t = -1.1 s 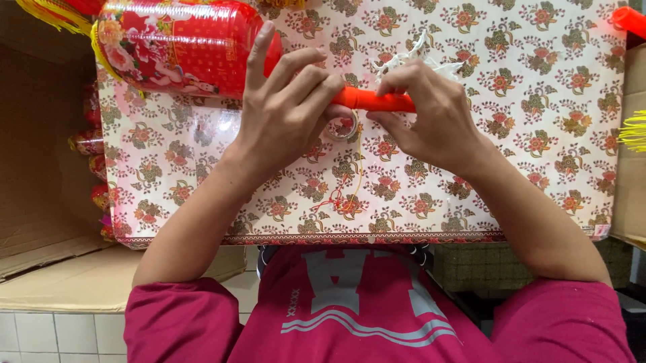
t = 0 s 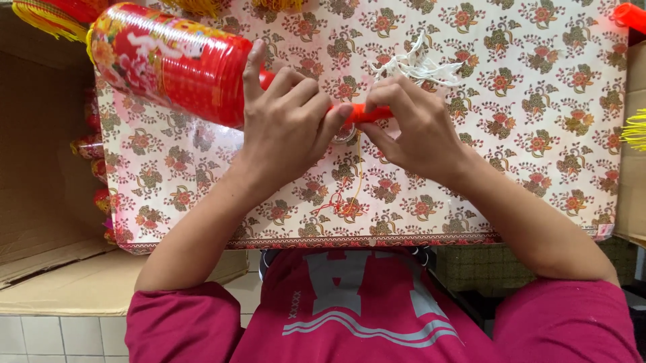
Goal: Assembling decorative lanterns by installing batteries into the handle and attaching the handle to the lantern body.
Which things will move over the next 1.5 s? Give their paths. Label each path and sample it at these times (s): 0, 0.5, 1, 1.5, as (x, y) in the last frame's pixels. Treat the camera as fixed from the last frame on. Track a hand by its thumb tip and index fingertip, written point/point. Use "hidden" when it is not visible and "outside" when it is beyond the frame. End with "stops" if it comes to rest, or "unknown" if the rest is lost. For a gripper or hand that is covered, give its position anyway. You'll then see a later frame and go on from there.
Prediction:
red decorated lantern: (174, 63) (163, 71) (162, 69) (152, 74)
orange handle socket piece: (339, 111) (325, 95) (309, 69) (304, 66)
orange handle battery tube: (378, 112) (386, 102) (386, 99) (386, 96)
blue battery: hidden (364, 99) (350, 113) (337, 126)
left hand: (353, 104)/(327, 110) (335, 93)/(323, 93) (312, 77)/(295, 63) (308, 75)/(290, 52)
right hand: (351, 122)/(367, 110) (365, 105)/(373, 90) (369, 104)/(367, 93) (353, 106)/(344, 119)

